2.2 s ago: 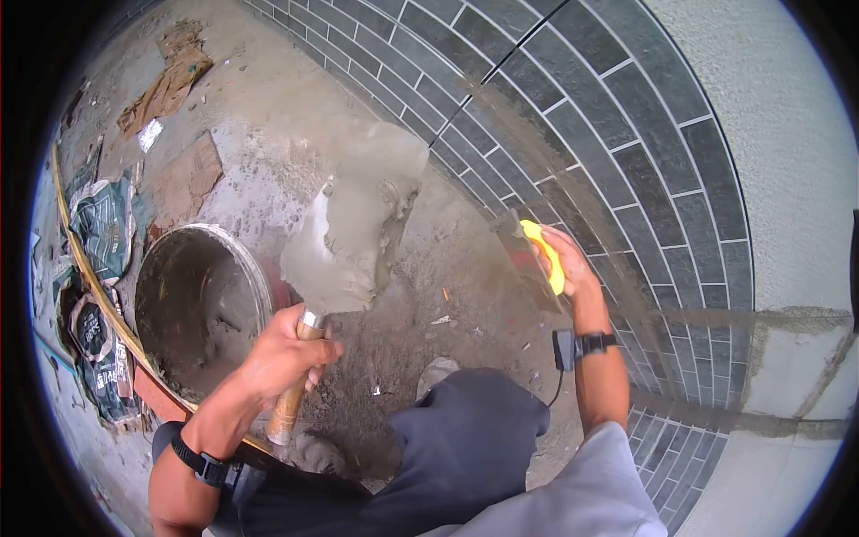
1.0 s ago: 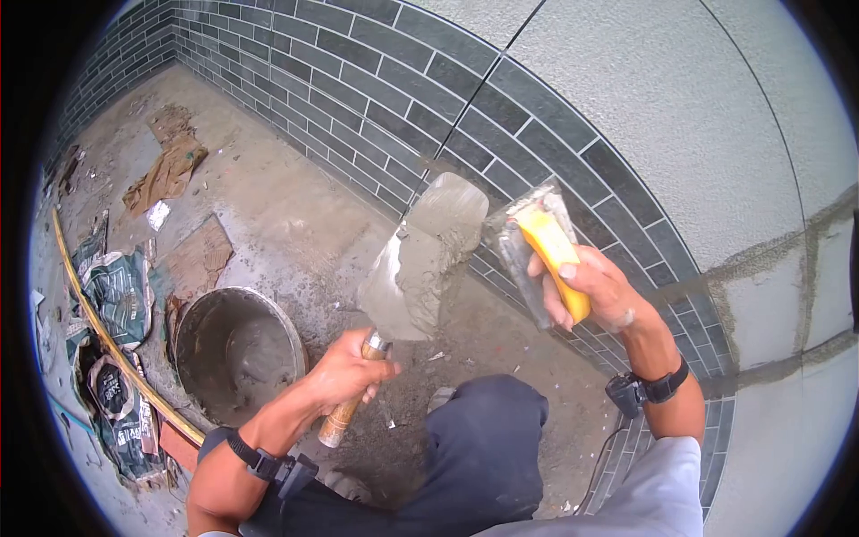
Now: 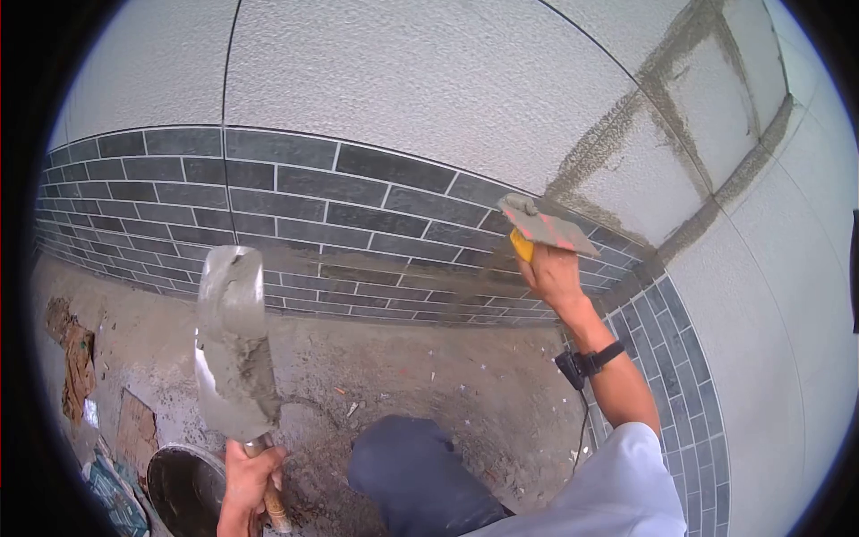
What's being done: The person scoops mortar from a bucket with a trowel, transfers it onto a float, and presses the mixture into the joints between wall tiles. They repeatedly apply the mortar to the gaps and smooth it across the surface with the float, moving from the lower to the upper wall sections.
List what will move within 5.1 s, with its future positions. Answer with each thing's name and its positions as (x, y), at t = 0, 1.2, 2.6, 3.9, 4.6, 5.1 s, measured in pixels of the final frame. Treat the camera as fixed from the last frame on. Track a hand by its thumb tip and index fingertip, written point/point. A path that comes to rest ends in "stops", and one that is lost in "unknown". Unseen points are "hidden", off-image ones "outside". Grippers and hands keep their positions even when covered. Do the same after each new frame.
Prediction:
metal trowel with wooden handle: (238, 369) (231, 382) (258, 376) (231, 375) (224, 382) (212, 395)
grout float with yellow handle: (544, 231) (551, 215) (269, 355) (393, 135) (293, 114) (536, 246)
left hand: (282, 454)/(269, 445) (268, 456)/(257, 453) (295, 455)/(287, 452) (268, 456)/(257, 454) (264, 468)/(261, 455) (261, 472)/(249, 470)
right hand: (523, 253)/(531, 217) (539, 247)/(545, 231) (277, 379)/(283, 362) (378, 162)/(397, 143) (274, 148)/(298, 126) (568, 231)/(548, 228)

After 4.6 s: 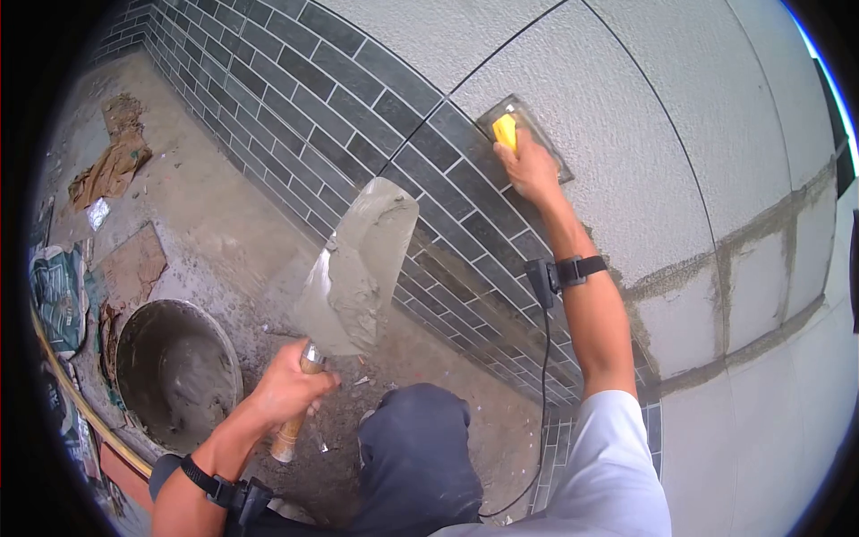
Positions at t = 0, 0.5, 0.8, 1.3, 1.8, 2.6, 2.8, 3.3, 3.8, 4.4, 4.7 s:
metal trowel with wooden handle: (352, 289) (316, 291) (312, 284) (273, 262) (288, 257) (281, 264) (297, 273) (295, 274) (307, 267) (365, 273) (495, 247)
grout float with yellow handle: (519, 140) (594, 328) (555, 266) (432, 148) (450, 162) (541, 277) (561, 257) (530, 259) (490, 166) (602, 293) (636, 186)
left hand: (338, 382)/(337, 370) (317, 385)/(304, 377) (311, 375)/(301, 368) (283, 359)/(272, 355) (294, 360)/(279, 363) (294, 368)/(278, 359) (301, 372)/(290, 363) (303, 375)/(291, 370) (311, 371)/(297, 367) (391, 367)/(376, 362) (574, 367)/(550, 372)
right hand: (494, 152)/(512, 149) (621, 329)/(609, 320) (586, 274)/(577, 262) (484, 148)/(464, 144) (457, 143)/(452, 148) (574, 271)/(559, 267) (592, 255)/(577, 250) (544, 247)/(529, 250) (456, 163)/(473, 167) (591, 296)/(595, 295) (647, 168)/(620, 187)

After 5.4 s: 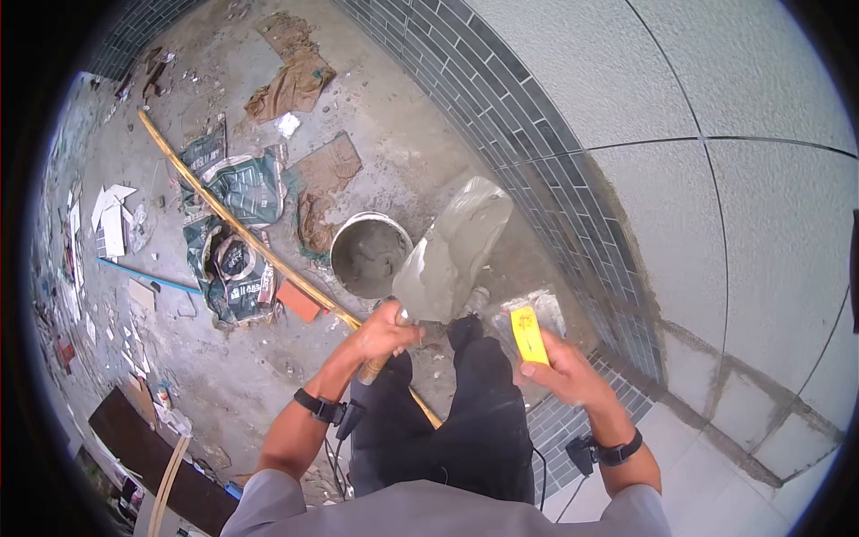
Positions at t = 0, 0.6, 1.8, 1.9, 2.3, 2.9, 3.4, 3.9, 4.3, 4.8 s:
metal trowel with wooden handle: (443, 266) (510, 263) (656, 326) (655, 322) (674, 308) (625, 258) (561, 230) (508, 204) (513, 188) (693, 314)
grout float with yellow handle: (533, 333) (569, 291) (717, 383) (707, 373) (722, 368) (724, 351) (730, 314) (736, 276) (730, 203) (781, 343)
left hand: (423, 333)/(421, 329) (471, 323)/(472, 311) (605, 424)/(600, 417) (605, 423)/(594, 418) (631, 400)/(619, 397) (588, 377)/(574, 378) (541, 365)/(522, 368) (507, 345)/(488, 348) (511, 331)/(493, 332) (643, 406)/(636, 394)
right hand: (521, 374)/(510, 352) (547, 329)/(555, 298) (708, 376)/(722, 363) (695, 368)/(705, 360) (708, 375)/(721, 363) (708, 356)/(717, 350) (709, 323)/(718, 317) (717, 284)/(730, 276) (709, 212)/(722, 206) (798, 344)/(784, 329)

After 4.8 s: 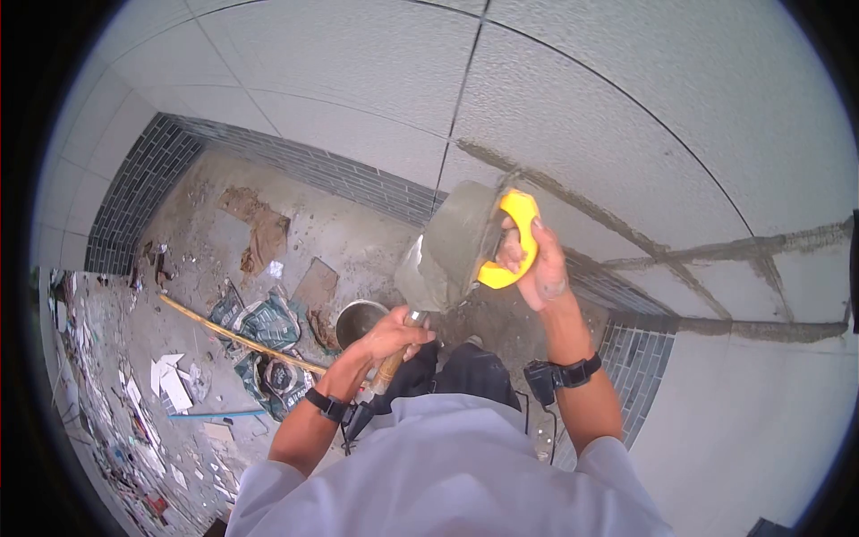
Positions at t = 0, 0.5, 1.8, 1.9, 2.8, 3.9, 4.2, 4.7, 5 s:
metal trowel with wooden handle: (440, 266) (520, 293) (292, 299) (294, 300) (296, 300) (476, 197) (539, 353) (503, 405) (543, 383)
grout float with yellow handle: (502, 236) (599, 325) (434, 193) (471, 203) (455, 163) (476, 322) (597, 385) (604, 410) (657, 391)
left hand: (434, 335)/(424, 330) (509, 364)/(500, 356) (313, 364)/(307, 362) (315, 364)/(309, 362) (321, 358)/(313, 357) (424, 292)/(422, 270) (425, 283)/(404, 271) (408, 277)/(388, 283) (417, 267)/(403, 269)
right hand: (537, 219)/(507, 224) (617, 313)/(611, 314) (448, 181)/(448, 186) (471, 201)/(486, 199) (436, 168)/(460, 162) (439, 355)/(458, 317) (525, 359)/(525, 346) (549, 366)/(554, 350) (629, 359)/(629, 333)

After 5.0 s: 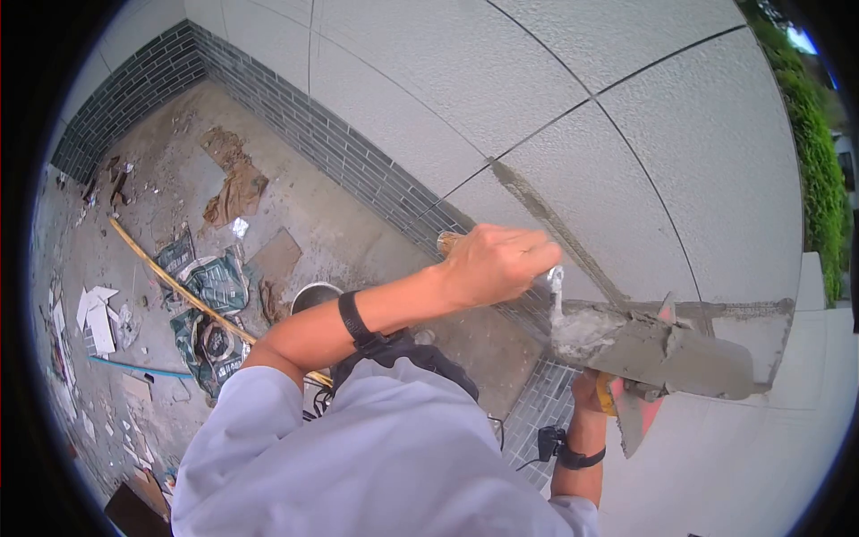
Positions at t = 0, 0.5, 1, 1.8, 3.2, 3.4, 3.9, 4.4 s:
metal trowel with wooden handle: (624, 345) (575, 287) (578, 299) (608, 345) (553, 273) (572, 272) (605, 297) (550, 263)
grout float with yellow handle: (634, 389) (697, 394) (603, 355) (693, 359) (702, 275) (683, 298) (692, 301) (705, 265)
left hand: (535, 261)/(535, 259) (514, 300)/(526, 286) (548, 352)/(544, 346) (572, 359)/(577, 347) (533, 331)/(531, 327) (548, 325)/(544, 324) (565, 320)/(565, 306) (530, 313)/(530, 306)
right hand: (614, 365)/(616, 346) (673, 410)/(674, 386) (623, 355)/(605, 352) (682, 376)/(679, 364) (688, 286)/(698, 279) (674, 316)/(679, 302) (677, 314)/(688, 303) (690, 279)/(701, 268)

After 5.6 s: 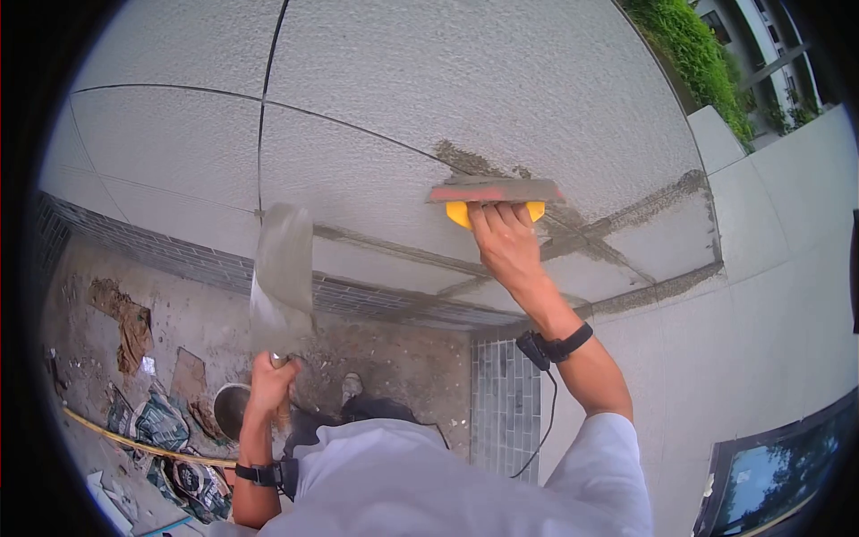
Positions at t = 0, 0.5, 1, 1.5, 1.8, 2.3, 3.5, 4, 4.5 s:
metal trowel with wooden handle: (282, 295) (250, 297) (235, 294) (227, 288) (217, 299) (211, 297) (197, 294) (205, 275) (210, 245)
grout float with yellow handle: (495, 199) (496, 156) (505, 192) (440, 157) (411, 151) (423, 168) (291, 111) (215, 311) (355, 200)
left hand: (298, 363)/(293, 365) (266, 364)/(263, 366) (250, 360)/(245, 356) (240, 357)/(235, 356) (232, 367)/(227, 366) (224, 365)/(220, 364) (213, 362)/(210, 356) (226, 349)/(223, 346) (232, 331)/(230, 324)
right hand: (484, 223)/(476, 200) (469, 188)/(483, 160) (488, 223)/(500, 198) (425, 189)/(418, 170) (394, 188)/(410, 162) (404, 206)/(403, 184) (279, 141)/(297, 111) (206, 340)/(229, 313) (330, 233)/(360, 208)

